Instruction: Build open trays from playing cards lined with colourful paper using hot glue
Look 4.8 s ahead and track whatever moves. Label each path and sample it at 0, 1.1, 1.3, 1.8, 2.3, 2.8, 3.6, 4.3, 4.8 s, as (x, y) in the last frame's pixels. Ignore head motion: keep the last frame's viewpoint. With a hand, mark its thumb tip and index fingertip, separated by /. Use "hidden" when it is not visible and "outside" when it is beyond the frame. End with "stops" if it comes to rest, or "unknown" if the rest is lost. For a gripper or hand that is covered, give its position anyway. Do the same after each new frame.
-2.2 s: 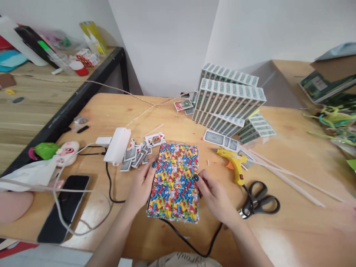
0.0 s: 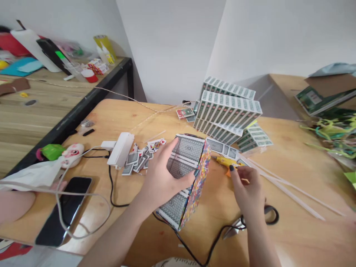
playing-card tray lined with colourful paper: (184, 182) (189, 173) (192, 174) (193, 175) (186, 173) (184, 178) (185, 169) (185, 167) (185, 165)
left hand: (191, 173)/(179, 139) (185, 150)/(190, 137) (189, 152)/(194, 135) (191, 152)/(194, 134) (190, 141)/(194, 142) (197, 146)/(198, 148) (201, 173)/(206, 140) (210, 171)/(209, 146) (210, 166)/(202, 148)
right hand: (231, 169)/(236, 167) (201, 151)/(197, 143) (203, 152)/(192, 140) (207, 153)/(199, 132) (199, 155)/(202, 138) (204, 153)/(206, 141) (210, 151)/(212, 151) (207, 155)/(215, 149) (206, 154)/(217, 151)

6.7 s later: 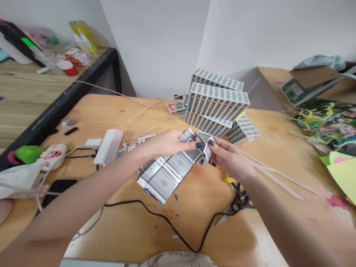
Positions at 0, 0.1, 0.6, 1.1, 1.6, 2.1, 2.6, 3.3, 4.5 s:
playing-card tray lined with colourful paper: (170, 167) (171, 167) (175, 167) (174, 168) (174, 167) (173, 168) (175, 170) (177, 173) (169, 164)
left hand: (199, 146)/(195, 150) (200, 142)/(194, 150) (194, 144)/(190, 150) (194, 146)/(191, 152) (193, 145)/(191, 149) (193, 145)/(191, 150) (193, 146)/(188, 153) (201, 164)/(201, 161) (195, 164)/(201, 162)
right hand: (209, 144)/(211, 152) (210, 143)/(211, 151) (208, 140)/(213, 149) (209, 137)/(213, 147) (203, 139)/(209, 149) (218, 140)/(216, 150) (222, 143)/(215, 151) (202, 141)/(206, 143) (200, 161)/(196, 162)

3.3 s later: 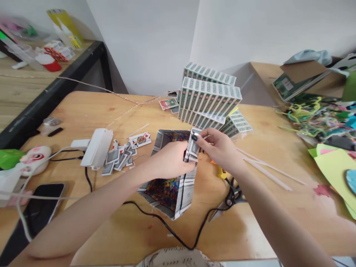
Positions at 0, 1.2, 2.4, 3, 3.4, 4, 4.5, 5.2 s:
playing-card tray lined with colourful paper: (170, 172) (161, 163) stops
left hand: (193, 162)/(193, 159) (188, 162)/(194, 159) (189, 169)/(190, 171) (186, 171)/(191, 172) (190, 173)/(190, 172) (185, 171)/(191, 171) (186, 172)/(191, 171) (185, 173)/(186, 177)
right hand: (194, 138)/(199, 141) (193, 158)/(189, 160) (190, 162)/(187, 167) (190, 164)/(187, 170) (189, 162)/(189, 170) (193, 162)/(191, 169) (193, 163)/(188, 167) (192, 165)/(190, 169)

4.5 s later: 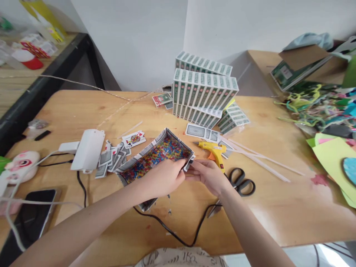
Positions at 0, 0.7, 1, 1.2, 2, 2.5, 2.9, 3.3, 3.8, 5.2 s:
left hand: (182, 171)/(188, 169) (181, 172)/(183, 175) (185, 169)/(183, 172) (184, 167)/(185, 172) (185, 162)/(181, 169) (186, 164)/(182, 170) (186, 164)/(183, 172) (185, 168)/(183, 175) (185, 177)/(182, 179) (183, 176)/(185, 178)
right hand: (189, 161)/(184, 165) (189, 163)/(187, 167) (188, 162)/(189, 168) (188, 162)/(190, 168) (189, 162)/(190, 168) (187, 162)/(189, 170) (193, 160)/(189, 168) (192, 162)/(188, 166) (189, 165)/(185, 168) (189, 166)/(187, 172)

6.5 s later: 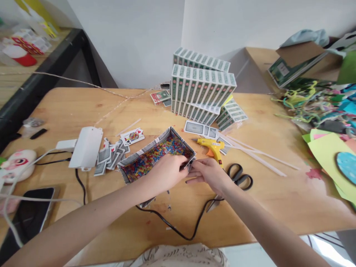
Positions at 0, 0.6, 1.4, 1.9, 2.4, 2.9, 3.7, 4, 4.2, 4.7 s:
playing-card tray lined with colourful paper: (157, 165) (157, 165) (157, 165) (157, 165) (157, 165) (157, 164) (156, 149) stops
left hand: (188, 168)/(188, 171) (186, 170)/(184, 174) (184, 176)/(188, 170) (181, 172)/(184, 171) (180, 173)/(185, 173) (178, 169)/(181, 173) (177, 161)/(180, 162) (176, 164)/(177, 167) (173, 164)/(176, 166) (175, 159)/(178, 152)
right hand: (189, 164)/(184, 168) (188, 163)/(189, 170) (189, 161)/(191, 171) (190, 161)/(190, 172) (202, 160)/(192, 161) (197, 158)/(192, 160) (189, 160)/(186, 162) (189, 161)/(185, 162) (191, 158)/(189, 159) (188, 157)/(185, 146)

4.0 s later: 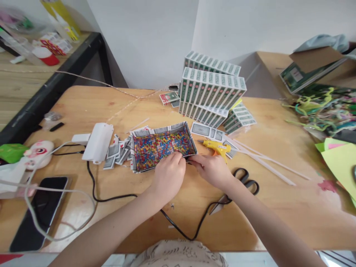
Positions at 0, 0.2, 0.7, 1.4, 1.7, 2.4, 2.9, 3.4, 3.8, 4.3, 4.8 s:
left hand: (181, 164)/(182, 167) (178, 164)/(180, 165) (180, 159)/(183, 152) (184, 160)/(184, 157) (178, 161)/(179, 158) (171, 161)/(176, 159) (172, 162)/(179, 161) (173, 161)/(181, 161) (174, 161)/(181, 160) (176, 167)/(182, 164) (185, 165)/(183, 162)
right hand: (194, 161)/(190, 162) (196, 158)/(194, 160) (193, 157)/(191, 147) (192, 158)/(193, 155) (194, 161)/(194, 159) (191, 161)/(199, 160) (193, 164)/(198, 163) (192, 165)/(189, 164) (191, 165)/(188, 165) stops

